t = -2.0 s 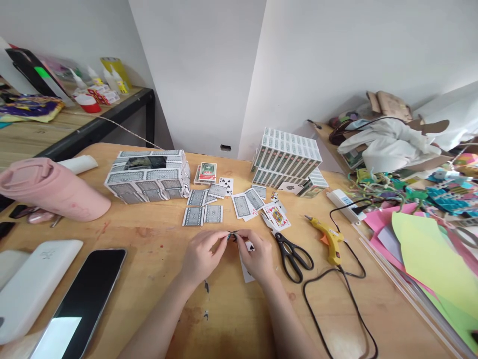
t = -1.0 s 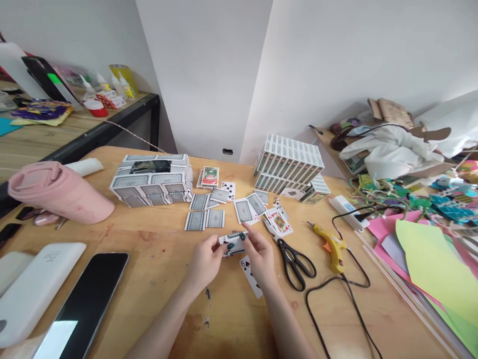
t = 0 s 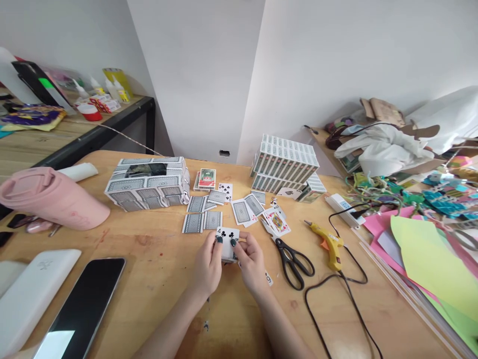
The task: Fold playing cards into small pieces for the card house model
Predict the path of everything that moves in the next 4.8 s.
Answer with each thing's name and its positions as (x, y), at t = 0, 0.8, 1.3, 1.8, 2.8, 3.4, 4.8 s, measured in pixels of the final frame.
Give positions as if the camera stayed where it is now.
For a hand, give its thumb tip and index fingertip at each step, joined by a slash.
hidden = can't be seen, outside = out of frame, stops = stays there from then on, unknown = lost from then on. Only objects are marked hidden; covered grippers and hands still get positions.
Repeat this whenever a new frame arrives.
folded playing cards: (228, 244) (225, 253) (224, 257) (224, 264) (221, 257) (219, 259) (220, 261)
left hand: (221, 240)/(226, 240) (217, 244)/(221, 241) (217, 243)/(220, 245) (220, 249)/(224, 253) (227, 239)/(226, 244) stops
right hand: (235, 241)/(233, 238) (235, 247)/(230, 248) (234, 249)/(229, 250) (230, 245)/(226, 261) (226, 248)/(220, 260) (223, 249)/(219, 263) (224, 267)/(214, 267)

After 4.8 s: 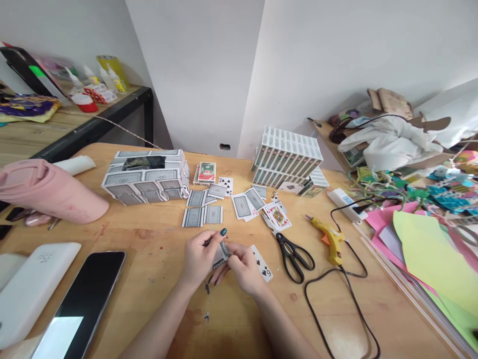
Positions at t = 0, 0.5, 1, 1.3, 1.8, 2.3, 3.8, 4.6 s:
folded playing cards: (220, 255) (226, 241) (234, 239) (234, 239) (233, 240) (228, 238) (226, 236) (226, 242)
left hand: (223, 234)/(225, 239) (223, 235)/(226, 233) (227, 242)/(232, 235) (225, 243)/(233, 233) (226, 238)/(225, 237) (221, 238)/(225, 233) (220, 232)/(222, 229) (220, 236)/(226, 236)
right hand: (224, 261)/(214, 261) (232, 237)/(228, 238) (240, 236)/(234, 235) (242, 233)/(240, 233) (242, 238)/(234, 236) (237, 237)/(236, 237) (235, 238)/(233, 233) (235, 240)/(227, 239)

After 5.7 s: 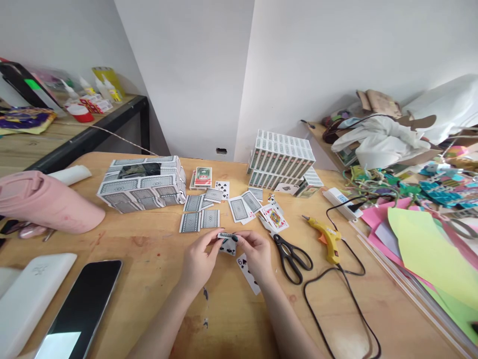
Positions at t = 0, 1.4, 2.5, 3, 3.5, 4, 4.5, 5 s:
right hand: (236, 236)/(235, 236) (243, 238)/(237, 240) (236, 234)/(237, 237) (236, 235)/(236, 236) (230, 242)/(232, 227) (242, 235)/(238, 233) (245, 229)/(235, 244) (233, 238)/(228, 240)

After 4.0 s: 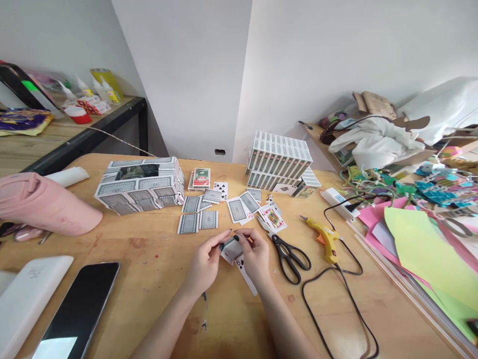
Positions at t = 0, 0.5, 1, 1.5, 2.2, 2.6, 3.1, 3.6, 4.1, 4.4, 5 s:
folded playing cards: (232, 249) (231, 243) (229, 244) (230, 244) (226, 243) (226, 247) (227, 248) (221, 244) (229, 247) (227, 244) (229, 241)
left hand: (222, 245)/(230, 231) (221, 242)/(224, 230) (221, 244)/(224, 238) (223, 247)/(229, 240) (216, 241)/(221, 235) (217, 244)/(224, 238) (216, 242)/(222, 238) (215, 233)/(216, 230) (218, 245)/(225, 234) (215, 242)/(224, 234) (219, 242)/(222, 242)
right hand: (240, 235)/(236, 234) (243, 229)/(233, 244) (231, 239)/(227, 240) (235, 241)/(229, 238) (243, 244)/(234, 234) (234, 243)/(228, 241) (238, 246)/(230, 234) (231, 247)/(228, 249) (234, 243)/(226, 242) (232, 245)/(232, 232) (233, 239)/(236, 227)

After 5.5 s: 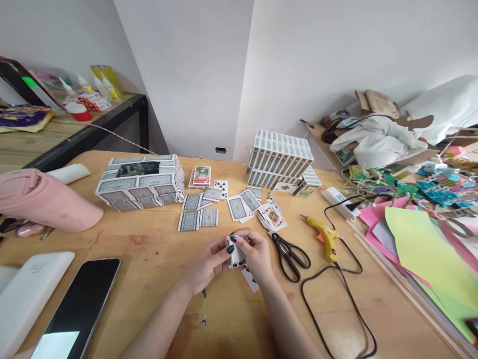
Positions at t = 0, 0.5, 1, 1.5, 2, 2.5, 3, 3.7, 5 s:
folded playing cards: (235, 251) (237, 243) (230, 241) (230, 237) (225, 238) (224, 238) (222, 242) (234, 235) (229, 238)
left hand: (233, 247)/(240, 246) (234, 251)/(230, 254) (229, 252)/(225, 255) (225, 250)/(223, 253) (225, 249)/(223, 253) (226, 249)/(229, 244) (224, 251)/(221, 253) (227, 257)/(235, 241) (229, 251)/(227, 224)
right hand: (234, 237)/(233, 238) (252, 226)/(252, 227) (237, 233)/(241, 238) (238, 234)/(232, 223) (231, 241)/(225, 224) (229, 244)/(223, 224) (215, 258)/(218, 227) (227, 246)/(229, 224) (234, 248)/(239, 214)

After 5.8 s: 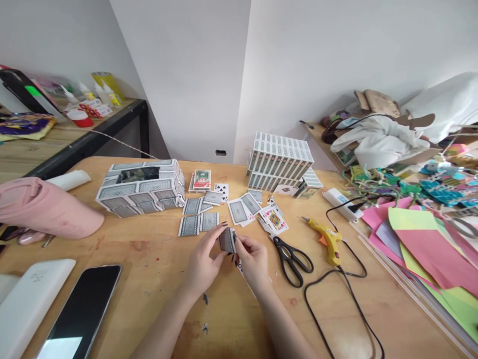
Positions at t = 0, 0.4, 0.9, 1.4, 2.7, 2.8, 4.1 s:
folded playing cards: (228, 240) (226, 238) (227, 231) (226, 216) (221, 217) (214, 216) (205, 221)
left hand: (223, 251)/(225, 227) (218, 247)/(222, 225) (217, 229)/(217, 218) (222, 206)/(224, 213) (213, 205)/(215, 217) (205, 203)/(210, 215) (242, 230)/(237, 213)
right hand: (234, 239)/(227, 241) (228, 248)/(225, 233) (231, 235)/(229, 237) (231, 206)/(228, 222) (233, 209)/(231, 222) (233, 211)/(233, 215) (263, 203)/(261, 204)

